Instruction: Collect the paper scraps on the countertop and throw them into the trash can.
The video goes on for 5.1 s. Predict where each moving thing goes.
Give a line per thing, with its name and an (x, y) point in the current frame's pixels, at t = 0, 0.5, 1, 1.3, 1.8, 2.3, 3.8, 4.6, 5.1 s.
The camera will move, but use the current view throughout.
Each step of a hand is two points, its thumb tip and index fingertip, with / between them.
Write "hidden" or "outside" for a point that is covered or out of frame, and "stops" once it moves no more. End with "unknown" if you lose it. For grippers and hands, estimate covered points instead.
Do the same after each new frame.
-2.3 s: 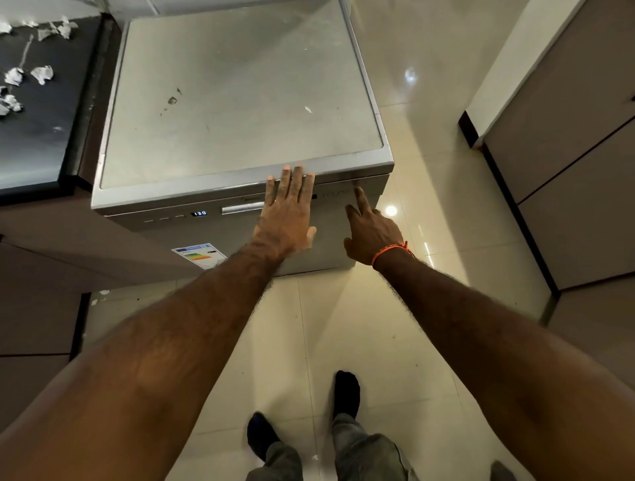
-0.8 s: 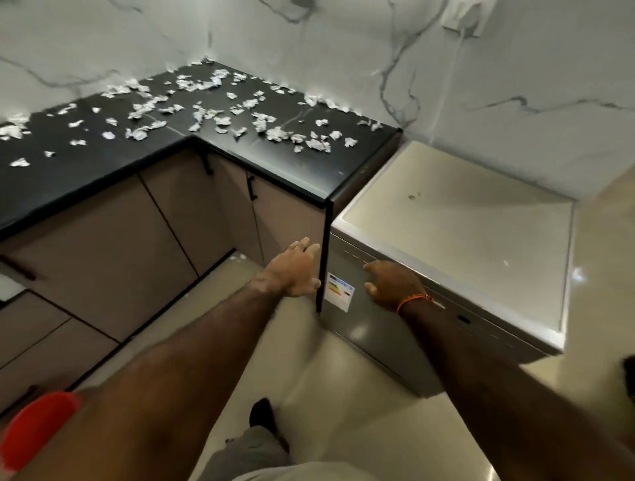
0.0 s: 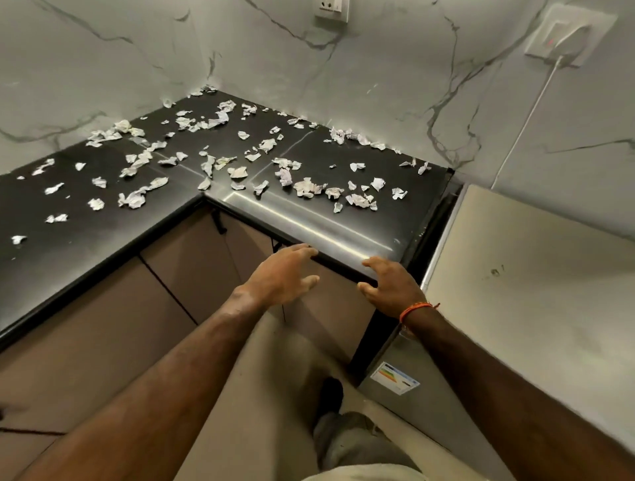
white paper scraps: (236, 167) (236, 167) (295, 141) (297, 129) (306, 131) (320, 138) (306, 131) (271, 127) (230, 110)
left hand: (317, 278)/(316, 248) (319, 230)/(308, 204) (306, 200)/(301, 172) (322, 200)/(324, 173) (343, 189)/(342, 169) (367, 191)/(368, 178) (324, 173)/(316, 162) (279, 181)/(271, 166) (250, 171)/(246, 155)
right hand: (360, 285)/(364, 261) (341, 220)/(371, 202) (331, 192)/(349, 180) (341, 185)/(351, 179) (371, 179)/(378, 172) (404, 171)/(420, 166) (339, 155)/(343, 152) (314, 177)/(329, 177) (288, 158)/(304, 155)

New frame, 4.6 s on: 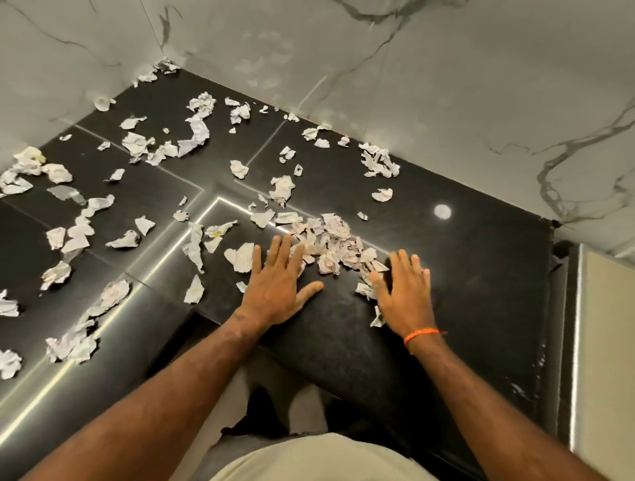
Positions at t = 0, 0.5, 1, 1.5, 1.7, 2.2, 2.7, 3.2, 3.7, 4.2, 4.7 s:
white paper scraps: (325, 243) (267, 213) (261, 209) (255, 188) (244, 176) (228, 167) (220, 163) (192, 180) (137, 191) (107, 214) (85, 204)
left hand: (319, 281)/(299, 243) (271, 270)/(257, 227) (323, 298)/(310, 239) (330, 228)/(324, 198) (306, 192)/(298, 169) (290, 186)/(279, 163) (279, 215)/(263, 187) (243, 236)/(232, 211) (168, 241)/(168, 222) (126, 276)/(93, 261) (75, 294)/(58, 280)
right hand: (375, 273)/(392, 259) (325, 226)/(346, 213) (350, 209)/(351, 200) (356, 181)/(366, 168) (363, 164)/(373, 154) (310, 135)/(308, 130) (262, 155)/(259, 143) (277, 178)/(291, 170) (195, 193)/(204, 185) (145, 263)/(159, 216) (113, 251)/(127, 216)

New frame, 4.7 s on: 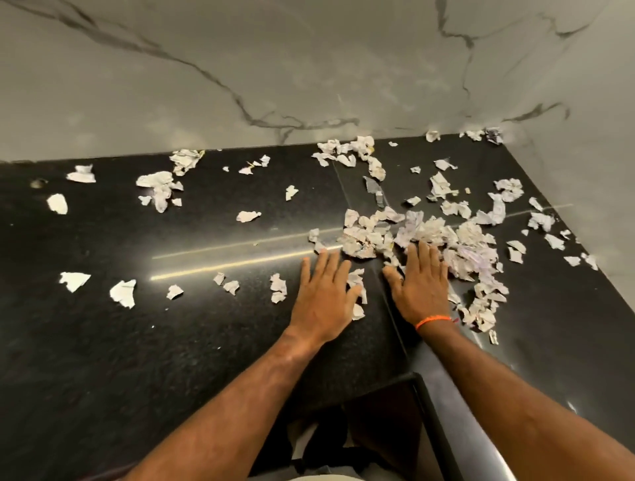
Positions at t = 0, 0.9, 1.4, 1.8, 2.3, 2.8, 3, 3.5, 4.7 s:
white paper scraps: (437, 240) (427, 247) (427, 247) (363, 238) (350, 233) (372, 228) (394, 232) (428, 243) (453, 244)
left hand: (358, 286)/(344, 259) (218, 296)/(203, 273) (108, 303)/(58, 284) (120, 267)/(88, 241) (118, 216)/(110, 186) (161, 192)/(164, 171) (203, 176)/(198, 152) (270, 186)/(274, 163) (312, 225)/(308, 207)
right hand: (389, 268)/(413, 247) (259, 292)/(259, 258) (174, 329)/(161, 295) (163, 297)/(169, 261) (150, 245)/(186, 218) (197, 195)/(222, 178) (216, 197)/(239, 181) (277, 187)/(295, 174) (368, 209)/(379, 194)

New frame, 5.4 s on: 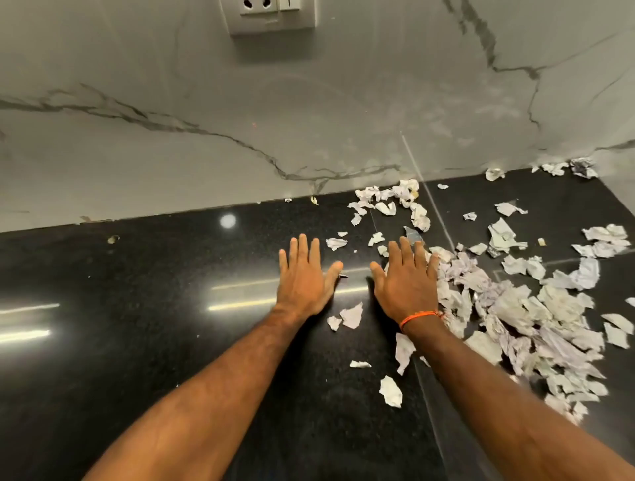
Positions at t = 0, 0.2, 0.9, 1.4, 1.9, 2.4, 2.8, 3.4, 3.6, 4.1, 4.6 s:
white paper scraps: (511, 307) (508, 305) (512, 299) (471, 307) (493, 325) (509, 327) (514, 340) (503, 321) (501, 321) (497, 305) (485, 331)
left hand: (337, 262)/(313, 240) (322, 227)/(301, 206) (366, 224)/(370, 204) (413, 224)/(421, 205) (412, 271)/(416, 249) (396, 319)/(381, 281) (385, 330)/(382, 301) (469, 383)/(433, 310) (505, 408)/(472, 320) (593, 343)/(567, 287) outside/(625, 256)
right hand: (377, 264)/(395, 244) (370, 251)/(385, 232) (382, 201)/(389, 194) (429, 210)/(422, 201) (429, 252)/(424, 239) (431, 314)/(438, 287) (385, 405)/(425, 338) (482, 379)/(529, 346) (542, 401)/(602, 397) outside outside

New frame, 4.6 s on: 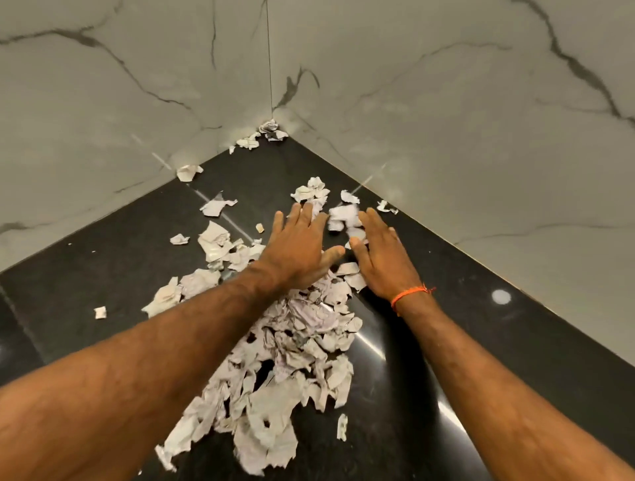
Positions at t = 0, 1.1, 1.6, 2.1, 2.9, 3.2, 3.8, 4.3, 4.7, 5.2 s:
white paper scraps: (283, 332) (266, 293) (258, 297) (259, 342) (267, 374) (260, 372) (249, 427) (226, 399) (213, 400) (213, 386)
left hand: (341, 245)/(322, 208) (240, 176)/(215, 151) (226, 175)/(215, 146) (230, 254)/(237, 229) (210, 317)/(194, 277) (169, 322)/(140, 291) (171, 373)/(167, 331) (173, 391)/(178, 359) (178, 345)/(207, 323) (159, 354)/(194, 329)
right hand: (356, 238)/(364, 217) (252, 139)/(252, 137) (243, 159)/(224, 151) (253, 249)/(231, 240) (288, 247)/(292, 233) (229, 267)/(222, 246) (234, 372)/(257, 290) (261, 369)/(255, 349) (184, 352)/(198, 342) (273, 310)/(295, 283)

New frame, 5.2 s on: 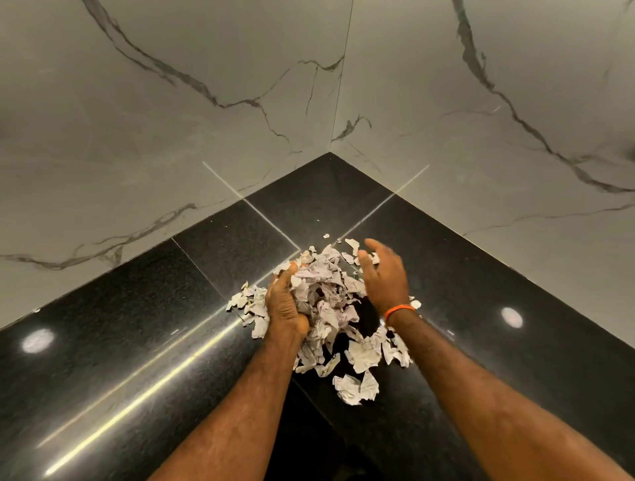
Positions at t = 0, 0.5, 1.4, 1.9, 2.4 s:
white paper scraps: (322, 293) (311, 297) (313, 293) (328, 280) (312, 274)
left hand: (306, 263)/(302, 268) (295, 270)/(295, 273) (300, 277)/(309, 276) (312, 260)/(319, 256) (297, 251)/(304, 247)
right hand: (361, 248)/(367, 241) (317, 338)/(323, 279) (327, 280)/(322, 272) (343, 254)/(331, 254) (320, 243)/(312, 243)

